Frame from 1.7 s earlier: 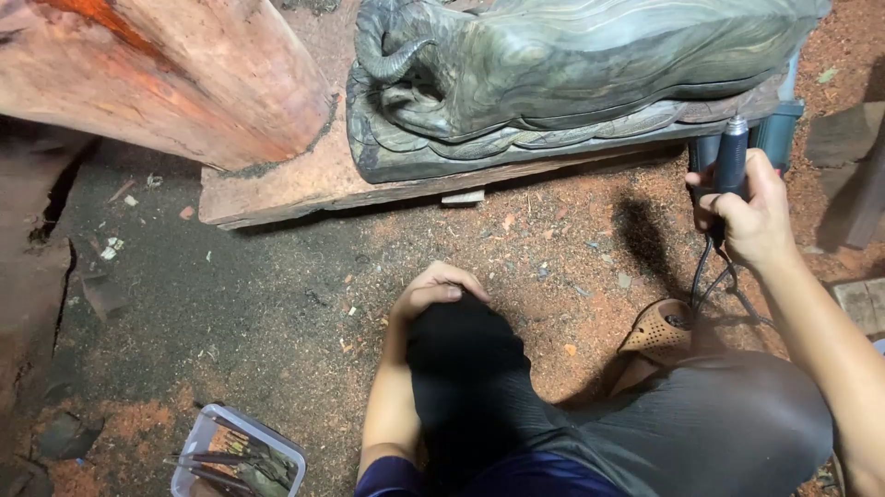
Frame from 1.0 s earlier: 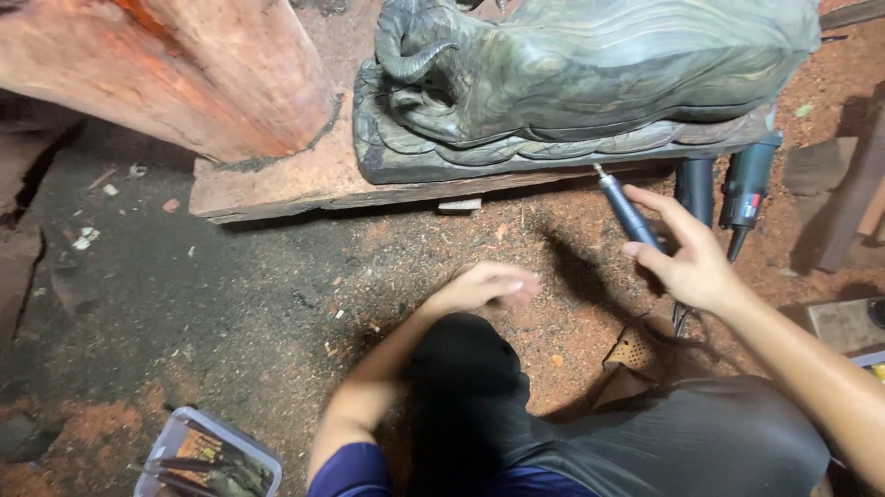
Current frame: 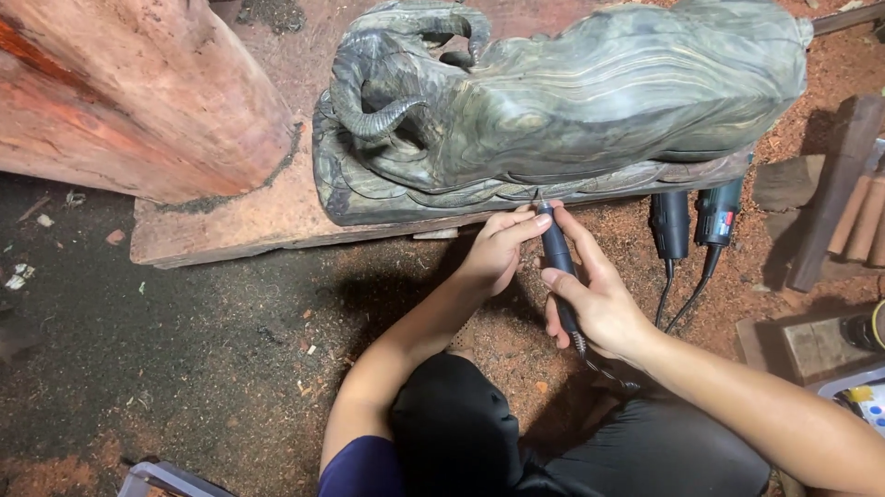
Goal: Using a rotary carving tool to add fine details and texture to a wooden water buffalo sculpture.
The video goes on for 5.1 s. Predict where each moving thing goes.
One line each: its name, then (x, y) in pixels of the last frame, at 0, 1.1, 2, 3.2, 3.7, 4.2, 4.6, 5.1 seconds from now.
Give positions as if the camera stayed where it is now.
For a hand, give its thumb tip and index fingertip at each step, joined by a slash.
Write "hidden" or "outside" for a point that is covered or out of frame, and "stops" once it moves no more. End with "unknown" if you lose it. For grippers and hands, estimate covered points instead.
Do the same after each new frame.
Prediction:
dark blue rotary carving handpiece: (557, 260) (553, 260) (551, 264) (561, 293) (488, 286) (448, 281) (450, 280) (513, 280)
left hand: (553, 218)/(562, 221) (552, 218)/(559, 226) (550, 216)/(555, 223) (544, 246)/(562, 242) (463, 238)/(476, 223) (437, 237)/(450, 230) (441, 237)/(453, 232) (489, 236)/(505, 223)
right hand: (550, 271)/(562, 205) (547, 264)/(557, 205) (546, 265)/(555, 207) (555, 305)/(559, 238) (487, 284)/(474, 234) (456, 281)/(455, 228) (457, 277)/(460, 224) (513, 281)/(499, 228)

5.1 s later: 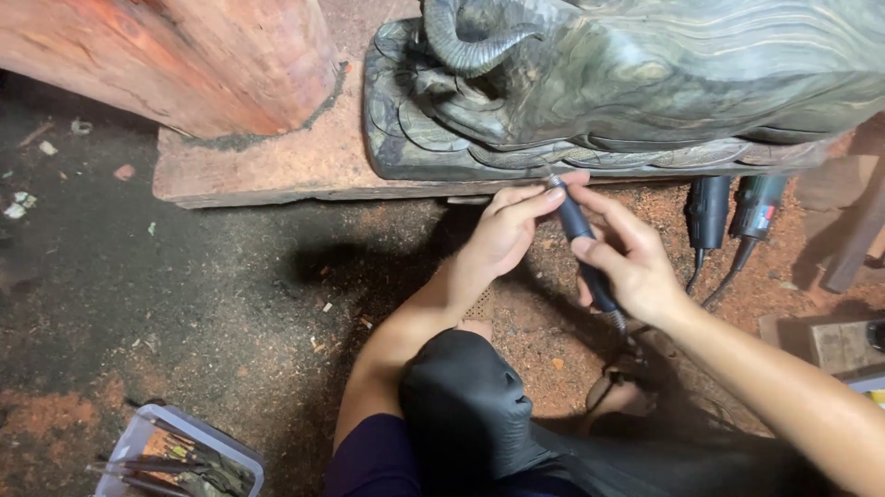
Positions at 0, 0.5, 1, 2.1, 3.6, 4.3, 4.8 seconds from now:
dark blue rotary carving handpiece: (582, 239) (576, 222) (585, 259) (554, 223) (706, 255) (621, 234) (645, 200)
left hand: (568, 189)/(583, 178) (558, 169)/(566, 164) (575, 213)/(587, 207) (560, 191)/(561, 186) (696, 225)/(714, 207) (604, 206)/(607, 203) (617, 180)/(627, 182)
right hand: (581, 240)/(572, 184) (578, 219)/(564, 167) (584, 268)/(580, 210) (553, 234)/(560, 186) (690, 281)/(712, 212) (608, 255)/(611, 202) (639, 217)/(624, 180)

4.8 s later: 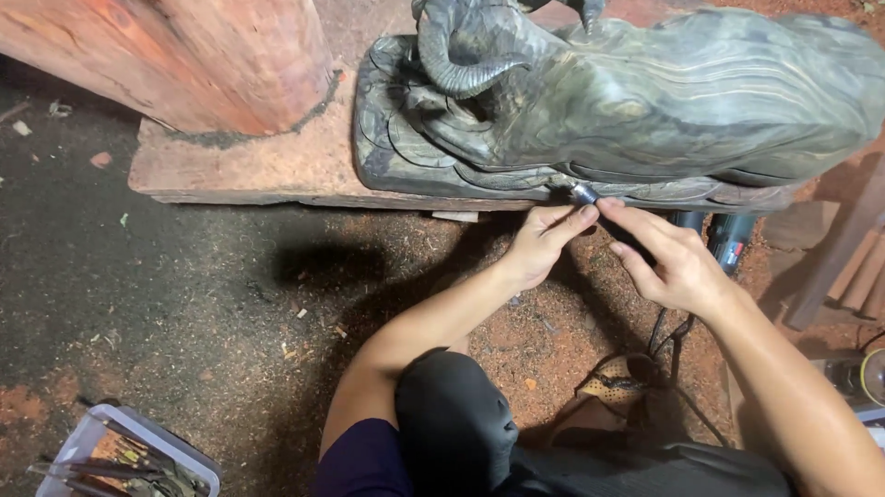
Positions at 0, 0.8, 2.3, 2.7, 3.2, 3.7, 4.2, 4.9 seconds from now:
dark blue rotary carving handpiece: (622, 229) (619, 230) (626, 234) (628, 236) (632, 241) (622, 233) (621, 215) (680, 290)
left hand: (596, 207)/(606, 209) (588, 213)/(604, 212) (596, 218)/(613, 206) (601, 219)/(619, 207) (604, 225)/(623, 218) (608, 205)/(618, 210) (596, 189)/(607, 189) (668, 260)/(658, 280)
right hand: (616, 246)/(603, 208) (619, 246)/(606, 201) (628, 249)/(613, 203) (635, 251)/(620, 206) (635, 245)/(622, 209) (618, 248)/(611, 206) (626, 236)/(608, 193) (661, 304)/(671, 259)

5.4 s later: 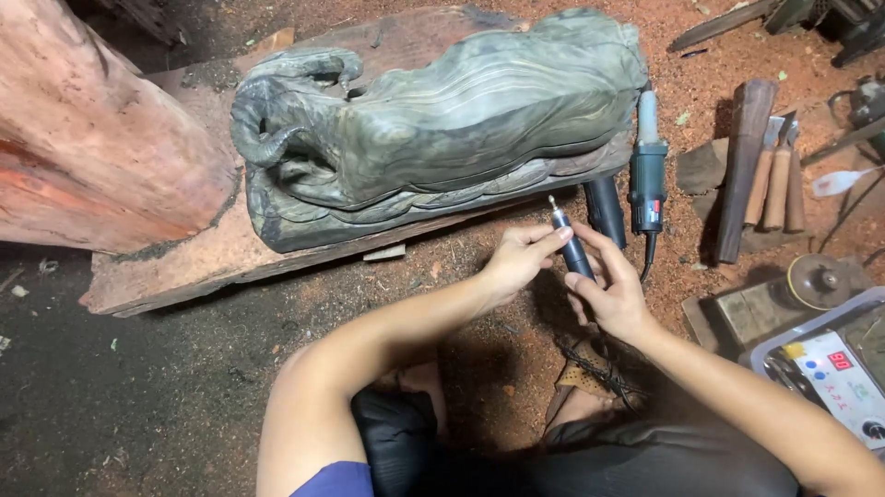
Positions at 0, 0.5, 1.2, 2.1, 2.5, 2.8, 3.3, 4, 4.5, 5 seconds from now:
dark blue rotary carving handpiece: (575, 258) (514, 241) (655, 230) (639, 162) (637, 161) (641, 159) (642, 159) (637, 166) (641, 164) (644, 165)
left hand: (574, 231)/(573, 231) (534, 206)/(538, 218) (600, 177)/(631, 177) (574, 156)/(594, 141) (573, 153)/(592, 143) (574, 152)/(593, 144) (574, 154)/(597, 150) stops
right hand: (572, 273)/(576, 220) (507, 244)/(545, 208) (634, 254)/(634, 199) (600, 161)/(593, 149) (596, 160)/(590, 148) (597, 156)/(591, 145) (605, 154)/(599, 141) (596, 166)/(591, 153) (603, 163)/(598, 149) (608, 160)/(602, 147)

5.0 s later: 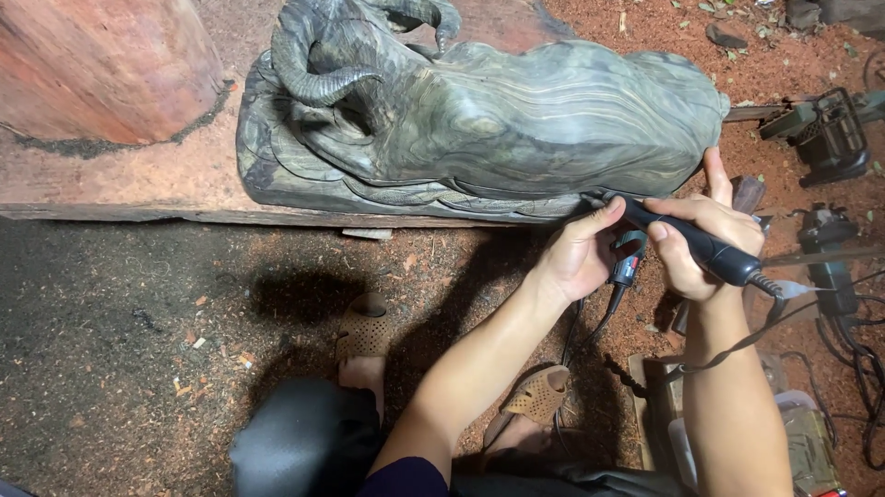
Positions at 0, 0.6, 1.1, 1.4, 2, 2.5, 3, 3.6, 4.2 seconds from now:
dark blue rotary carving handpiece: (687, 239) (676, 246) (688, 237) (702, 240) (668, 257) (651, 251) (660, 268) (575, 295) (548, 275)
left hand: (616, 202)/(635, 208) (611, 206)/(644, 208) (620, 201)/(645, 206) (629, 202)/(652, 208) (623, 218)/(633, 211) (608, 205)/(628, 198) (621, 217)/(643, 210) (613, 261)/(613, 260) (544, 271)/(542, 285)
right hand: (657, 221)/(653, 204) (642, 230)/(639, 213) (658, 223)/(656, 202) (675, 223)/(667, 200) (662, 254)/(651, 220) (641, 242)/(636, 219) (649, 264)/(652, 226) (557, 318)/(605, 256) (530, 293)/(554, 253)

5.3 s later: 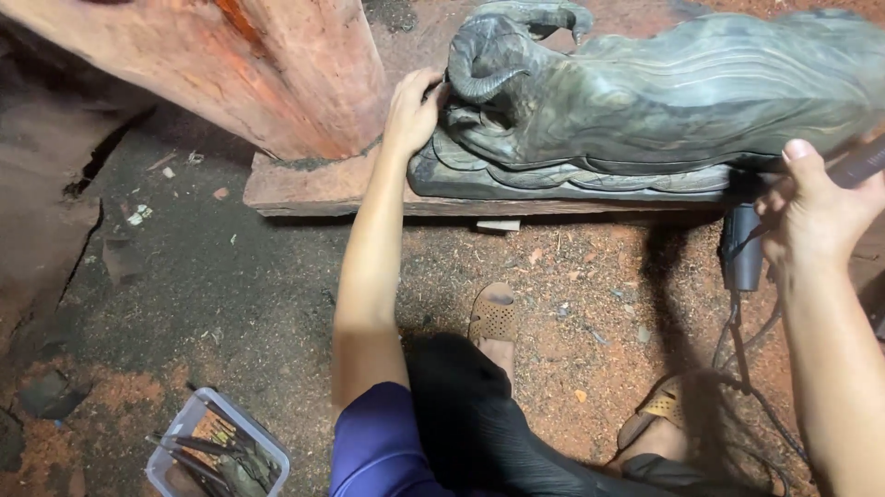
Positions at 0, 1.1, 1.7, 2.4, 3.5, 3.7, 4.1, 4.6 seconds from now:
dark blue rotary carving handpiece: (850, 168) (871, 125) (821, 127) (844, 75) (874, 237) outside (841, 339) (784, 335)
green-gray wooden water buffalo sculpture: (650, 108) (642, 105) (678, 123) (697, 122) (678, 143) stops
left hand: (442, 89)/(442, 78) (412, 192)/(409, 194) (484, 224)/(503, 241) (617, 256)/(639, 265) (456, 385)/(455, 384) (451, 381)/(452, 377) (460, 371)/(457, 376) (462, 391)/(461, 401)
right hand: (800, 146)/(854, 134) (820, 110)/(836, 102) (765, 126)/(756, 114) (806, 62)/(792, 57) (838, 282)/outside (860, 342)/outside (839, 382)/(858, 289) (786, 378)/(804, 293)

